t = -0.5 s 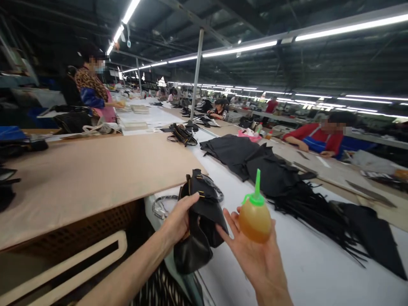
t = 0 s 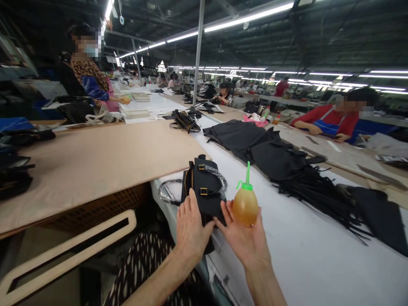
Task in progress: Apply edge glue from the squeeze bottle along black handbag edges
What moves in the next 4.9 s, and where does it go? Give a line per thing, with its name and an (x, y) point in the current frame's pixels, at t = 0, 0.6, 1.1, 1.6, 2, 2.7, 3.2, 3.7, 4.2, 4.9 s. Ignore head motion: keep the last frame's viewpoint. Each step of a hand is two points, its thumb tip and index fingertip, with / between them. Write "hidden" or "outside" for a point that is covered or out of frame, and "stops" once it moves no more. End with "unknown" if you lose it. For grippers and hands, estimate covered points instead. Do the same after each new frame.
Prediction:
black handbag with gold buckles: (203, 196) (197, 191) (187, 196) (193, 192) (199, 196) (172, 221) (175, 223) (176, 228) stops
glue squeeze bottle with green nozzle: (245, 205) (223, 195) (219, 186) (226, 190) (231, 191) (238, 198) (264, 210) (259, 206) (247, 201) (245, 199)
left hand: (209, 221)/(192, 190) (175, 213)/(183, 193) (191, 257)/(204, 233) (193, 202)/(184, 185) (188, 184)/(194, 179) (182, 187)/(187, 189) (186, 185)/(197, 188) (184, 187)/(196, 187) (185, 187)/(196, 188) (186, 189)/(197, 191)
right hand: (257, 204)/(241, 200) (233, 195)/(221, 193) (230, 189)/(216, 184) (233, 192)/(218, 187) (236, 191)/(221, 188) (242, 201)/(228, 195) (266, 218)/(271, 192) (261, 211)/(265, 185) (248, 211)/(253, 181) (246, 204)/(248, 179)

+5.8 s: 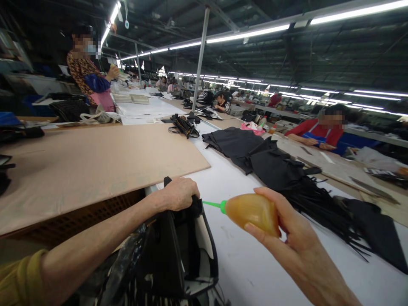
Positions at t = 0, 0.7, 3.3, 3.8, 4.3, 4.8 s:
glue squeeze bottle with green nozzle: (250, 212) (254, 223) (290, 292) (287, 288) outside outside
right hand: (249, 219)/(253, 192) (256, 234)/(258, 202) outside/(286, 270) (303, 302)/(287, 271) outside/(295, 290) outside/(291, 288)

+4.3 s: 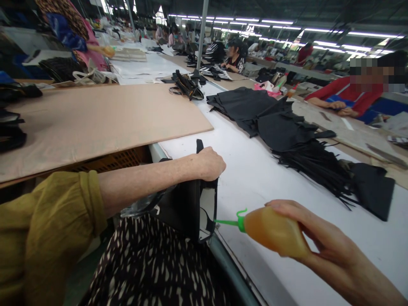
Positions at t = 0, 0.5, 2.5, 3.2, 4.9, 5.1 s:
glue squeeze bottle with green nozzle: (272, 230) (269, 230) (267, 230) (260, 237) (283, 220) (277, 211)
right hand: (282, 238)/(274, 212) (278, 241)/(270, 212) (271, 240)/(275, 214) (265, 247)/(265, 223) (301, 227)/(281, 199) (291, 217)/(279, 194)

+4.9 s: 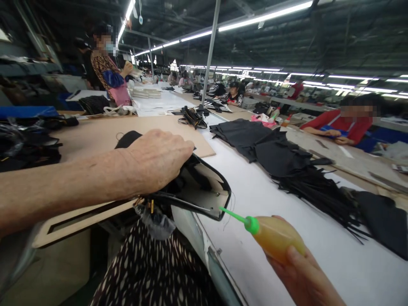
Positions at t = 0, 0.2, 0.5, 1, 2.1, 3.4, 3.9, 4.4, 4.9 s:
black handbag with gold buckles: hidden hidden (190, 187) (193, 190) (192, 198) (195, 200) (196, 201) (199, 200) (201, 199)
glue squeeze bottle with green nozzle: (275, 238) (271, 230) (277, 239) (273, 239) (260, 253) (257, 263) (256, 267) (253, 275) (253, 281)
right hand: (288, 242)/(274, 219) (281, 234)/(272, 215) (286, 243)/(283, 226) (276, 250)/(283, 229) (261, 261)/(268, 241) (257, 266)/(266, 254) (258, 269)/(264, 255) (257, 278)/(262, 262) (254, 287)/(261, 268)

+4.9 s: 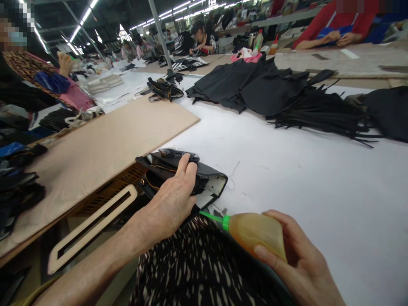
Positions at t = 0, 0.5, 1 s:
left hand: (184, 196)/(196, 176) (195, 199)/(200, 178) (176, 212)/(194, 187)
right hand: (256, 242)/(262, 218) (259, 227)/(259, 215) (254, 228)/(257, 214)

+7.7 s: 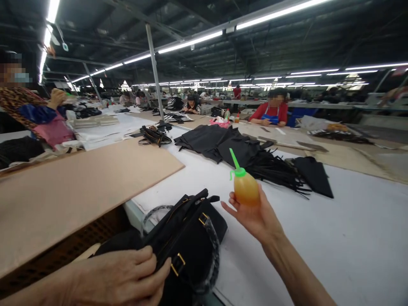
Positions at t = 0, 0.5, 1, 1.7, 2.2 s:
black handbag with gold buckles: (178, 245) (178, 223) (188, 235) (196, 239) (201, 235)
glue squeeze bottle with green nozzle: (245, 188) (237, 190) (244, 206) (261, 211) (261, 197)
left hand: (150, 300)/(165, 291) (143, 216)/(155, 234) (154, 218)/(170, 218) (219, 201)/(217, 201) (228, 204)/(223, 206)
right hand: (254, 183)/(237, 185) (246, 183)/(226, 187) (254, 203)/(235, 203) (272, 210)/(255, 208) (273, 195)/(255, 194)

